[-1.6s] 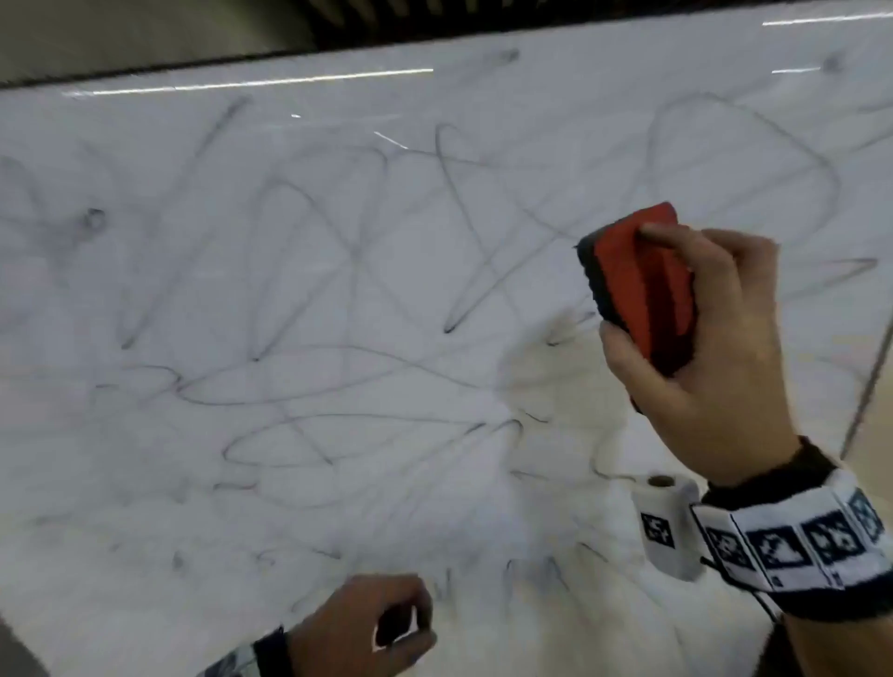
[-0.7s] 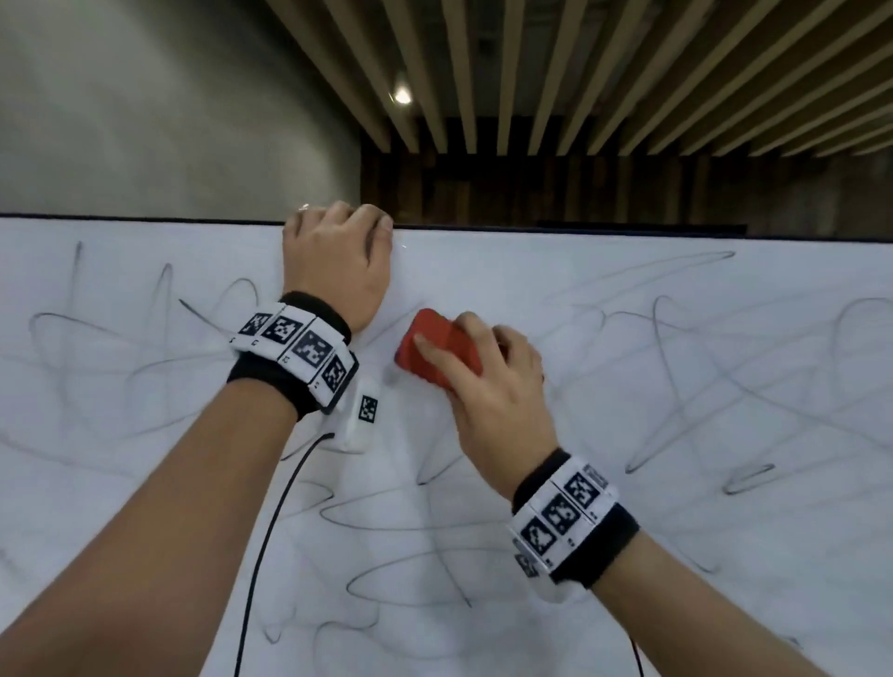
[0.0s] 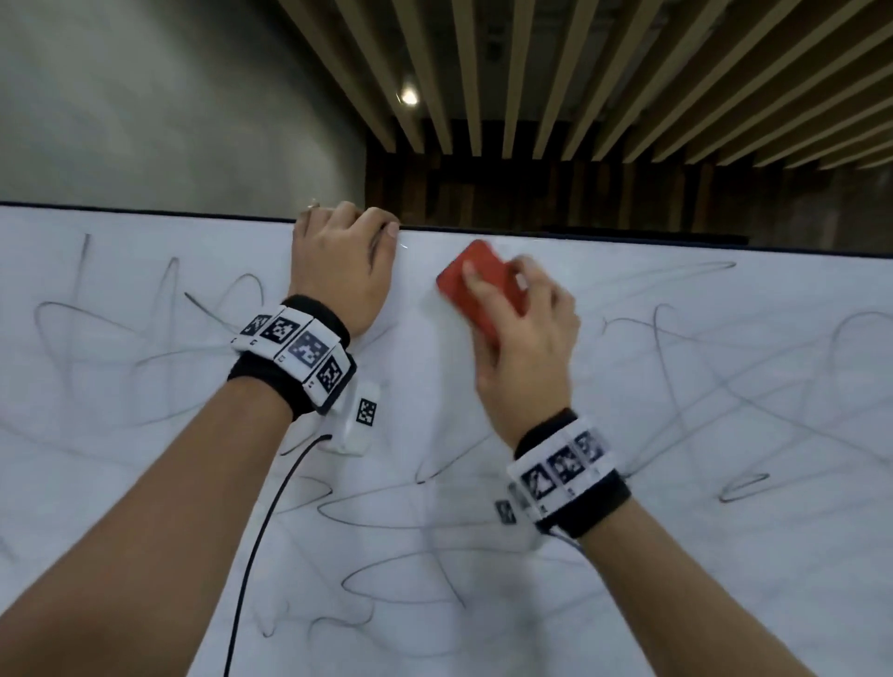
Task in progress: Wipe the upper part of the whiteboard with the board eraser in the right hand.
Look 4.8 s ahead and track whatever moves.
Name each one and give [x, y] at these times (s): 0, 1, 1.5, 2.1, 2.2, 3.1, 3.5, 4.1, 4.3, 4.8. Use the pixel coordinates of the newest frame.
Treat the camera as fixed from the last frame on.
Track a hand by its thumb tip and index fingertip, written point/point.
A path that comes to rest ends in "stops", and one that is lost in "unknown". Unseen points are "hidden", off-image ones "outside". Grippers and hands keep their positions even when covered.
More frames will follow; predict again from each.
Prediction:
red board eraser: [481, 289] [687, 267] [662, 296] [698, 291] [533, 352] [838, 324] [821, 305] [790, 314] [785, 331] outside
left hand: [385, 225]/[385, 230] [395, 234]/[388, 224] [419, 255]/[386, 228] [430, 246]/[389, 232] [438, 240]/[390, 233] [598, 240]/[529, 243] [599, 245]/[526, 240] [598, 247]/[526, 247] [594, 250]/[523, 241] [634, 304]/[581, 256]
right hand: [479, 328]/[468, 279] [643, 282]/[696, 233] [620, 315]/[666, 269] [659, 303]/[706, 267] [530, 371]/[536, 343] [794, 335]/[852, 299] [782, 315]/[835, 279] [750, 335]/[800, 287] [766, 355]/[796, 303] [865, 375]/outside

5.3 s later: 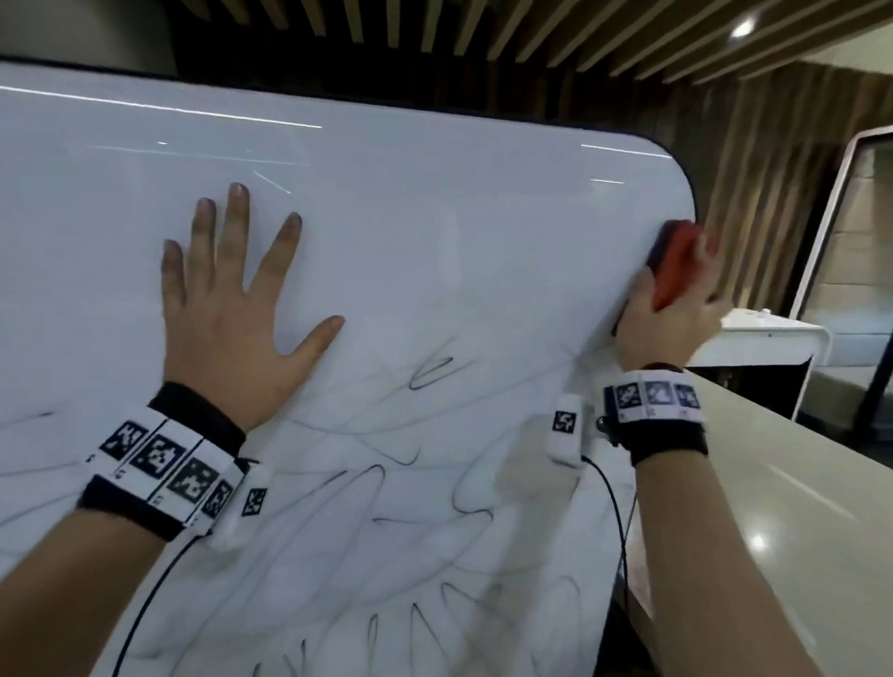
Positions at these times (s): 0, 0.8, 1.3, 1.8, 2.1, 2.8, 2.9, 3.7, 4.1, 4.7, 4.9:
red board eraser: [671, 267] [572, 312] [569, 282] [644, 296] [318, 398] [225, 311] [244, 247] [194, 413] [158, 494] [184, 398] [164, 443]
left hand: [334, 315]/[283, 218] [276, 331]/[193, 237] [282, 335]/[199, 249] [268, 336]/[199, 251] [255, 337]/[207, 254] [58, 390]/[57, 332] [50, 389]/[58, 334] [27, 392]/[53, 336] [25, 394]/[55, 337] [15, 407]/[36, 344] [32, 414]/[42, 346]
right hand: [639, 267]/[690, 232] [547, 332]/[581, 290] [533, 295]/[577, 254] [614, 297]/[668, 274] [321, 417]/[314, 374] [234, 338]/[204, 298] [238, 285]/[229, 234] [213, 437]/[180, 404] [198, 512]/[138, 493] [194, 433]/[161, 398] [172, 471]/[143, 439]

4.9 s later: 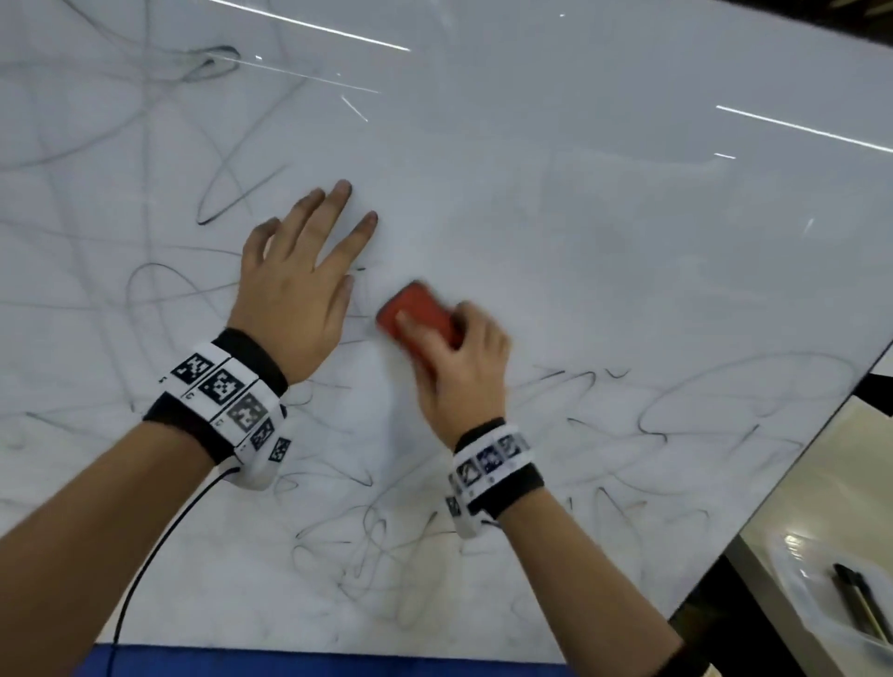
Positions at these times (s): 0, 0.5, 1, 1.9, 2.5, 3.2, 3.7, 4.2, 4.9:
red board eraser: [420, 324] [521, 296] [512, 316] [577, 349] [741, 336] [644, 355] [664, 369] [710, 382] [891, 378]
left hand: [341, 274]/[362, 213] [335, 280]/[360, 219] [359, 287]/[359, 221] [403, 306]/[395, 244] [461, 327]/[499, 274] [584, 332]/[587, 280] [620, 331]/[630, 275] [614, 336]/[627, 277] [588, 345]/[615, 292]
right hand: [419, 350]/[408, 316] [493, 318]/[512, 278] [482, 335]/[501, 298] [562, 373]/[579, 338] [692, 340]/[741, 319] [626, 374]/[648, 337] [654, 390]/[669, 354] [691, 398]/[717, 367] [849, 376]/outside

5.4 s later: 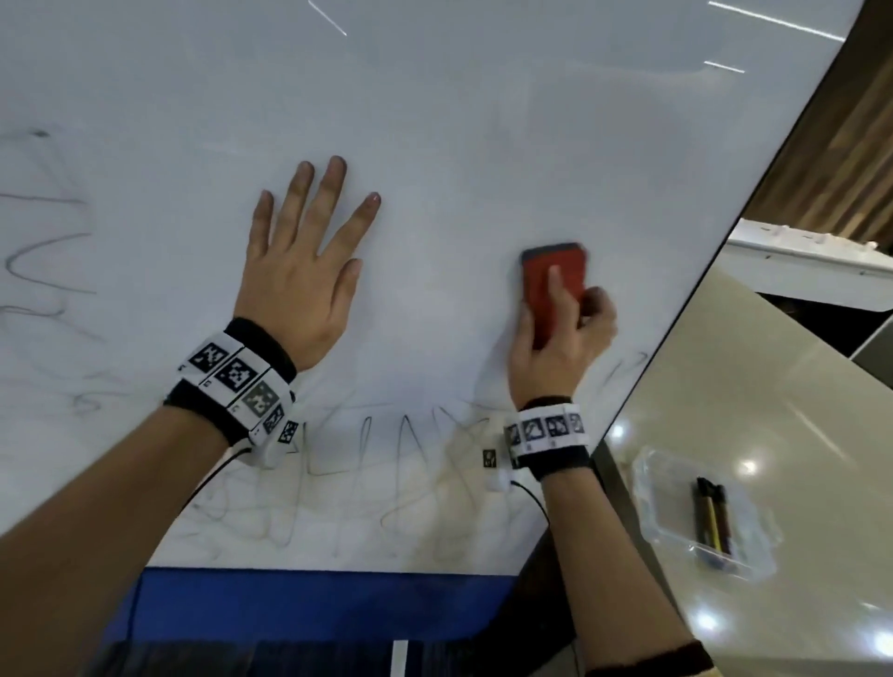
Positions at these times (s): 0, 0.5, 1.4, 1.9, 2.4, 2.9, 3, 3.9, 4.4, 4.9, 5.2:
red board eraser: [554, 289] [448, 357] [553, 360] [617, 378] [606, 431] [570, 451] [578, 474] [524, 405] [477, 422] [517, 493] [519, 476]
left hand: [347, 257]/[364, 192] [354, 276]/[364, 211] [410, 311]/[368, 221] [415, 319]/[367, 225] [398, 324]/[362, 239] [404, 324]/[364, 244] [400, 328]/[361, 247] [402, 338]/[365, 260] [403, 354]/[367, 273] [401, 362]/[360, 291] [401, 365]/[362, 293]
right hand: [526, 308]/[553, 273] [455, 377]/[446, 348] [520, 362]/[557, 348] [598, 363]/[636, 375] [589, 416]/[625, 423] [549, 439]/[583, 443] [568, 455]/[595, 470] [496, 411]/[530, 397] [454, 431]/[483, 411] [518, 480]/[545, 492] [497, 471]/[532, 469]

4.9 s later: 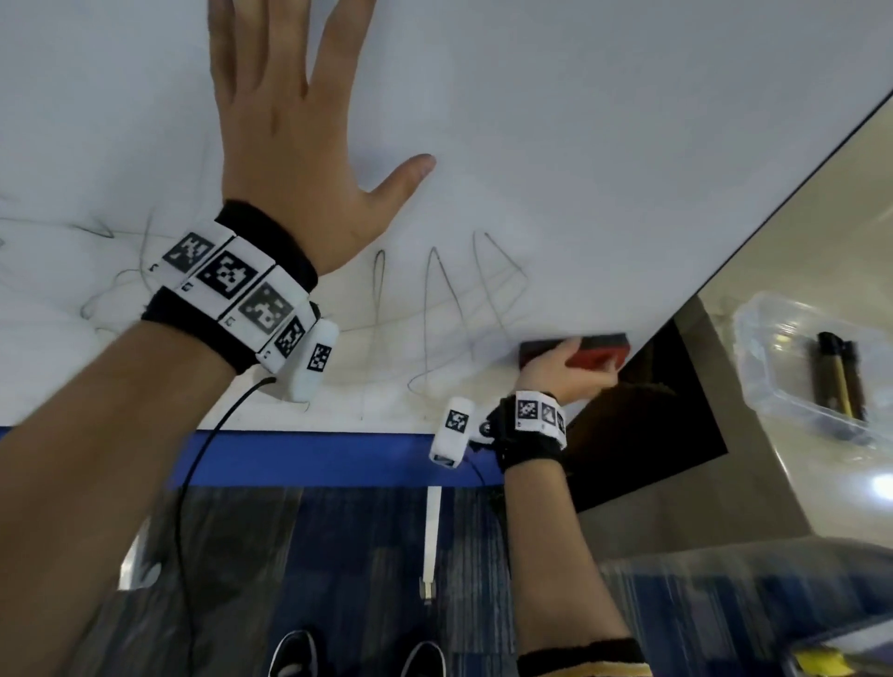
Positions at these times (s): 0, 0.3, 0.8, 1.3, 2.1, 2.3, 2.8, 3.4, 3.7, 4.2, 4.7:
red board eraser: [576, 353] [582, 332] [599, 280] [594, 360] [541, 236] [556, 316] [461, 234] [551, 296] [475, 354] [435, 391] [527, 422]
left hand: [426, 142]/outside [426, 148]/outside [439, 190]/[370, 38] [395, 222]/[368, 69] [387, 224]/[373, 92] [339, 220]/[319, 92] [370, 224]/[315, 100] [367, 234]/[313, 114] [371, 230]/[310, 115] [384, 230]/[313, 130] [391, 234]/[319, 143]
right hand: [579, 337]/[611, 352] [554, 327]/[599, 324] [563, 287]/[617, 274] [584, 344]/[621, 355] [509, 255]/[549, 226] [517, 318]/[560, 309] [445, 254]/[480, 222] [528, 316]/[550, 295] [487, 359]/[464, 358] [444, 388]/[427, 397] [512, 412]/[528, 407]

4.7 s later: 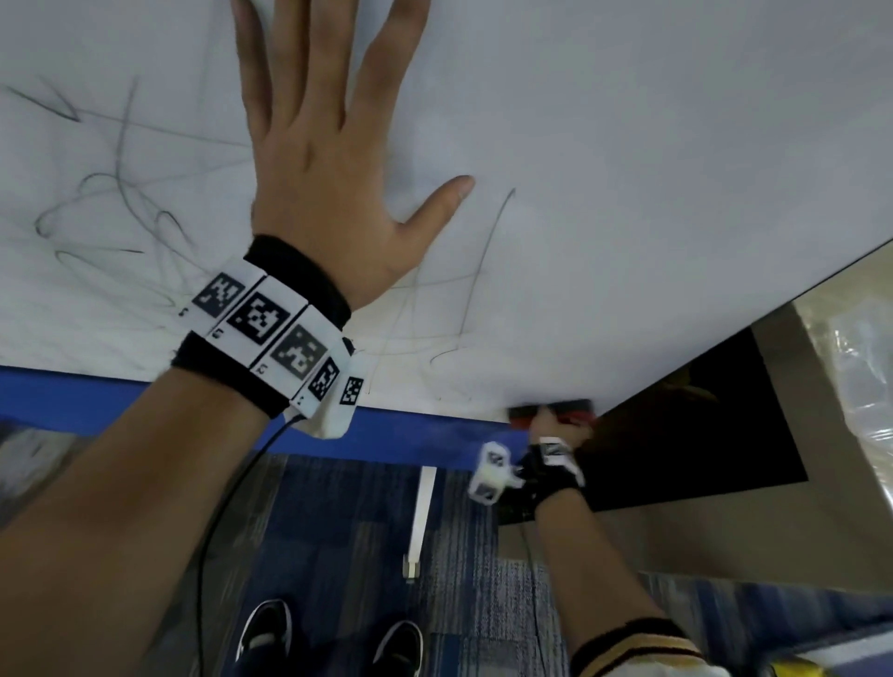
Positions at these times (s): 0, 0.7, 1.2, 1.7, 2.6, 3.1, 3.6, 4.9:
red board eraser: [551, 415] [459, 406] [628, 125] [498, 251] [464, 141] outside outside [167, 30]
left hand: [468, 161]/[386, 8] [460, 180]/[387, 22] [430, 184]/[397, 11] [330, 164]/[359, 56] [269, 161]/[281, 54] [162, 131]/outside [161, 154]/[144, 18] outside
right hand: [536, 402]/[554, 398] [446, 394]/[471, 395] [567, 188]/[604, 158] [512, 281]/[495, 262] [463, 191]/[444, 164] outside outside [241, 85]/[141, 41]

